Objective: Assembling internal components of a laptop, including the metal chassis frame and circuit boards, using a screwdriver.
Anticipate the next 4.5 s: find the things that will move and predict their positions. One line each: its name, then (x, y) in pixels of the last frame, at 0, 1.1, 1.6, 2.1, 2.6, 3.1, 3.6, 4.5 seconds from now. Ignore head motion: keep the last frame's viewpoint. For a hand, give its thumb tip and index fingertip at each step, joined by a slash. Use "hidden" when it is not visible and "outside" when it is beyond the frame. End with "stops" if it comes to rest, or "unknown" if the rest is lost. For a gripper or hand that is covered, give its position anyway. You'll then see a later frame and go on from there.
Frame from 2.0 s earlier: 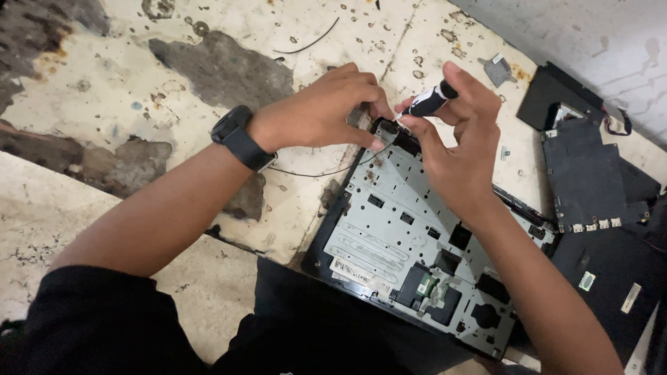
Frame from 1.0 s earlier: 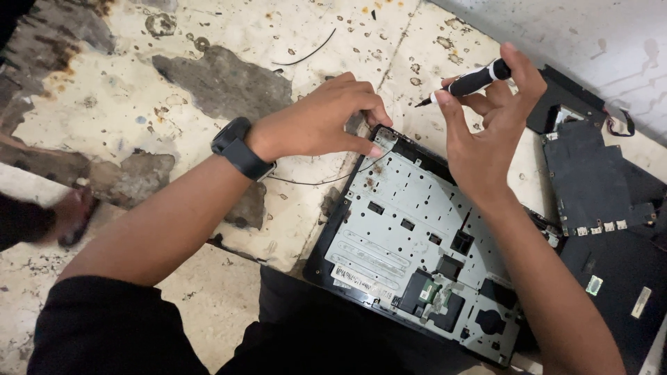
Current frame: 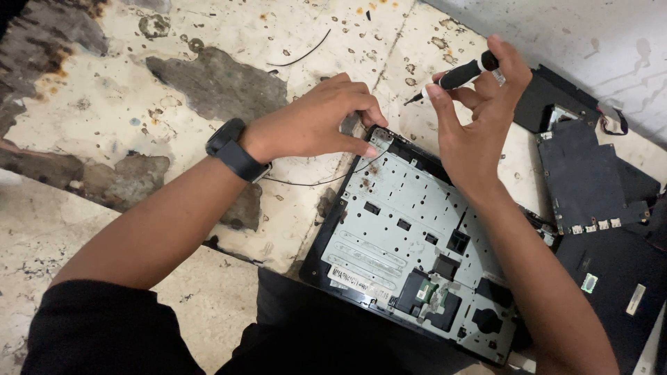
black and white screwdriver: (455, 77) outside outside outside outside outside outside outside
left hand: (376, 157)/(378, 132) outside/(557, 368) outside/(541, 360) (543, 367)/(558, 362) (516, 355)/(532, 347) (513, 350)/(521, 343) (527, 354)/(536, 350) (551, 254)/(554, 214)
right hand: (437, 81)/(491, 44) outside outside outside outside outside outside (656, 238)/outside

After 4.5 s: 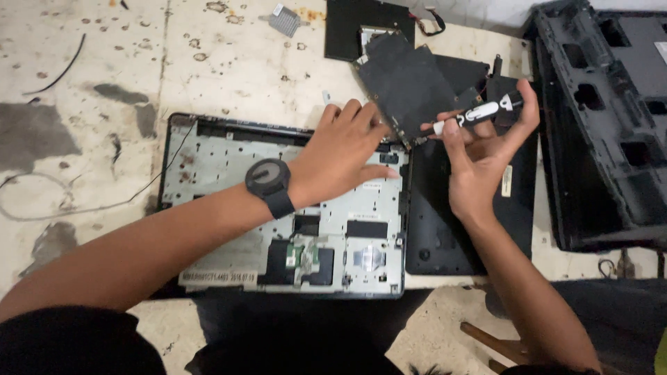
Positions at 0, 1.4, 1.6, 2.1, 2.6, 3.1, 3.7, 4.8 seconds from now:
black and white screwdriver: (472, 117) (488, 139) (493, 137) (502, 179) (495, 142) (452, 130) (437, 135) (417, 128)
left hand: (393, 174)/(383, 134) (413, 192)/(387, 142) (411, 228)/(392, 138) (402, 222)/(392, 139) stops
right hand: (451, 121)/(520, 88) (464, 143)/(538, 120) (470, 141)/(544, 121) (489, 181)/(559, 159) (469, 142)/(554, 123) (433, 135)/(490, 108) (420, 144)/(462, 120) (409, 139)/(441, 102)

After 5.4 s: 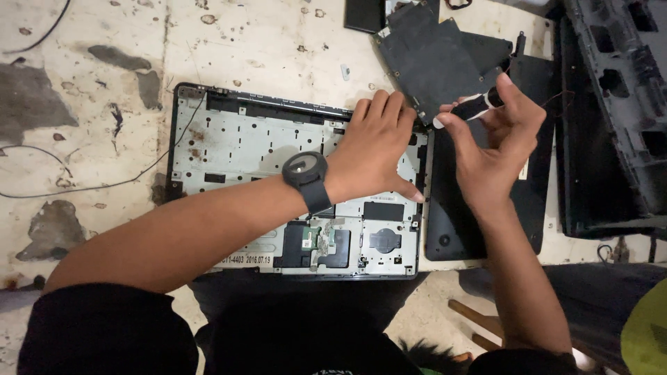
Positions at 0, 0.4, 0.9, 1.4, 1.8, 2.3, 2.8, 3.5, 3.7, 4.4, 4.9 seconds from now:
black and white screwdriver: (467, 109) (462, 109) (462, 103) (462, 104) (467, 102) (465, 108) (467, 112) (471, 112) (464, 111) (445, 109) (458, 115)
right hand: (451, 116)/(500, 80) (449, 119)/(490, 84) (445, 113)/(498, 78) (455, 114)/(497, 77) (445, 113)/(501, 77) (453, 119)/(503, 84) (453, 126)/(509, 92) (459, 118)/(510, 81) (447, 125)/(494, 80) (443, 127)/(472, 95) (444, 127)/(497, 83)

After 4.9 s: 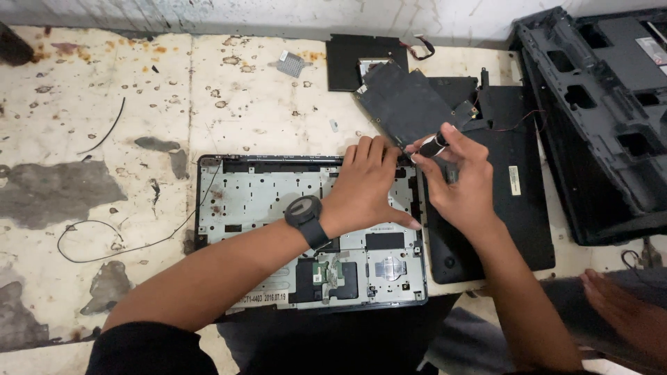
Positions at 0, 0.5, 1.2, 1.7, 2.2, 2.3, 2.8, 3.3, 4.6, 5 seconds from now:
black and white screwdriver: (429, 147) (444, 132) (454, 63) (460, 63) (507, 152) (512, 169) (429, 253) (423, 263) (440, 232) (449, 224)
green motherboard with black backing: (409, 106) (409, 106) (406, 109) (409, 105) (407, 136) (413, 144) (380, 193) (368, 212) (368, 203) (368, 203)
left hand: (418, 230)/(397, 156) (418, 230)/(396, 156) (418, 230)/(393, 159) (420, 229)/(393, 159) (405, 207)/(395, 154) (396, 200)/(400, 150) (350, 138)/(349, 134) (344, 240)/(337, 190) (332, 229)/(337, 177) (331, 222)/(330, 185)
right hand: (422, 158)/(453, 117) (431, 142)/(474, 95) (429, 83)/(461, 72) (431, 99)/(453, 80) (452, 148)/(492, 156) (459, 157)/(496, 171) (428, 222)/(429, 232) (396, 255)/(416, 251) (415, 246)/(431, 211) (415, 245)/(429, 210)

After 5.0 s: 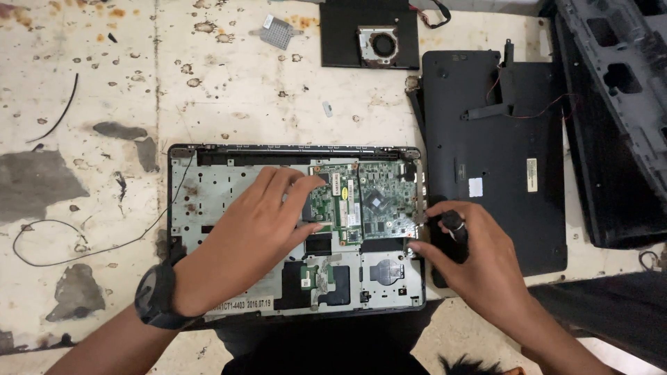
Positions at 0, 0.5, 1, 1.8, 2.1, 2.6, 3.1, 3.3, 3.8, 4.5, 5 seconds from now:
black and white screwdriver: (454, 227) (445, 227) (430, 165) (417, 163) (432, 161) (431, 159) (427, 164) (413, 176) (441, 217) (465, 211) (455, 208)
left hand: (321, 227)/(319, 185) (319, 220)/(315, 187) (318, 228)/(313, 188) (313, 229)/(311, 188) (325, 237)/(322, 197) (387, 174)/(391, 159) (372, 168)/(384, 158) (373, 169)/(389, 158) (360, 254)/(363, 207) (357, 249)/(382, 223) (360, 251)/(384, 216)
right hand: (416, 248)/(433, 210) (413, 237)/(434, 208) (405, 164)/(420, 166) (407, 164)/(417, 161) (405, 167)/(415, 163) (417, 167)/(425, 163) (416, 167)/(421, 161) (417, 179)/(415, 171) (415, 231)/(432, 205) (420, 227)/(450, 217) (415, 228)/(443, 213)

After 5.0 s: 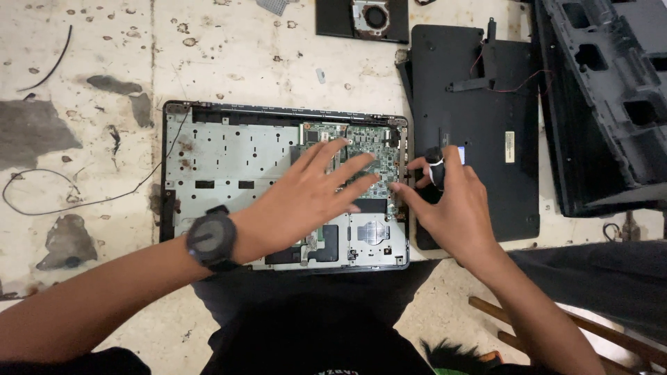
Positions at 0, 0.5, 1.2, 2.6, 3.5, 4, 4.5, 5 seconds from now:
black and white screwdriver: (437, 169) (434, 164) (430, 170) (442, 158) (432, 159) (431, 116) (210, 16) outside
green motherboard with black backing: (349, 162) (346, 163) (349, 163) (350, 155) (352, 157) (324, 162) (319, 163) (319, 166)
left hand: (347, 208)/(371, 174) (299, 189)/(294, 163) (309, 190)/(297, 140) (306, 170)/(308, 146) (315, 186)/(312, 146) (296, 194)/(305, 179) (301, 201)/(302, 190) (307, 201)/(305, 192)
right hand: (399, 188)/(425, 174) (395, 183)/(426, 164) (396, 184)/(420, 149) (405, 175)/(427, 164) (403, 172)/(413, 137) (420, 128)/(412, 98) (199, 32)/outside (126, 14)/outside

